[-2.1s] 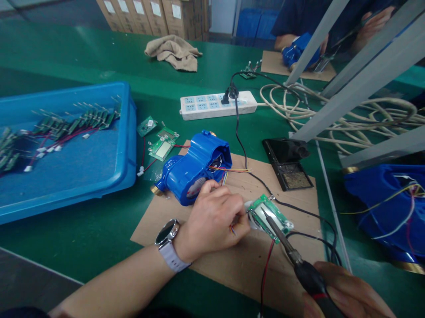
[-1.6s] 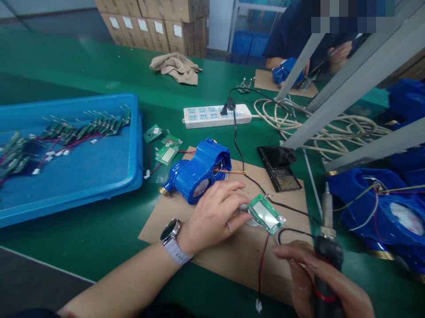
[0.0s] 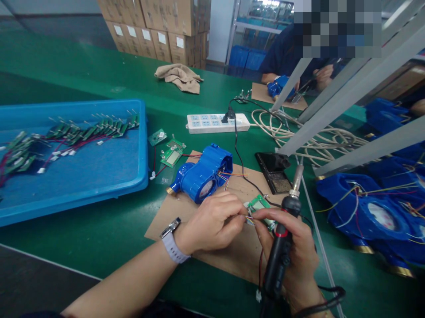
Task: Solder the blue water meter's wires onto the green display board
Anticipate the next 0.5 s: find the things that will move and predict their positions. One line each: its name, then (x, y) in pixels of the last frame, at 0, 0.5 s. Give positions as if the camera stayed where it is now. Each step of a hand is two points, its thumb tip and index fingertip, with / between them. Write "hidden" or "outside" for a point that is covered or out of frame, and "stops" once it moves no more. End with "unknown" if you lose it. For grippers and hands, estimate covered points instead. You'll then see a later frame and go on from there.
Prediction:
left hand: (243, 214)/(242, 225) (243, 214)/(245, 216)

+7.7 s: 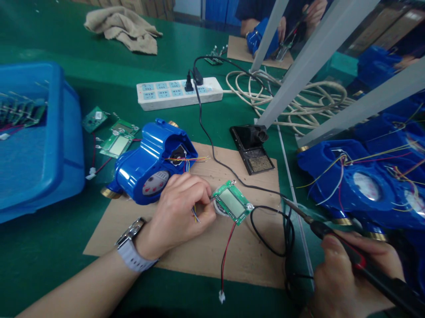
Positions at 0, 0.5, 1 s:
black and red soldering iron: (345, 249) (342, 244) (339, 239)

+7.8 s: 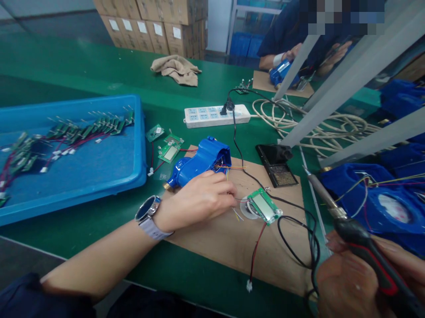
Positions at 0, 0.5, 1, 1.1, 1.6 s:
black and red soldering iron: (362, 243) (310, 215) (305, 216) (302, 216) (288, 213)
bunch of short thin colored wires: hidden (241, 197) (238, 197) (231, 203) (235, 207)
left hand: (234, 204)/(235, 205) (248, 197)/(248, 202) (244, 197)/(245, 201) (243, 198)/(243, 203) (239, 202)/(240, 209)
right hand: (337, 242)/(358, 232) (275, 210)/(301, 195) (268, 210)/(295, 196) (264, 213)/(286, 199) (259, 209)/(274, 194)

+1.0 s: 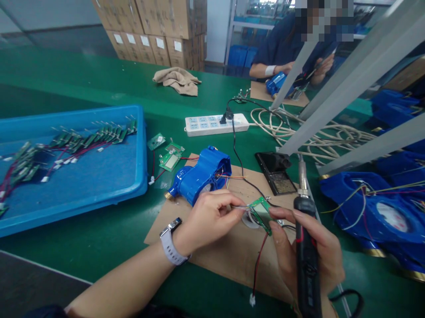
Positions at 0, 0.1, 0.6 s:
black and red soldering iron: (305, 228) (303, 227) (289, 224)
bunch of short thin colored wires: (239, 208) (232, 214) (237, 217)
left hand: (245, 208)/(246, 212) (244, 208)/(244, 214) (240, 212)/(241, 219)
right hand: (269, 221)/(294, 208) (265, 224)/(286, 210) (260, 219)/(275, 206)

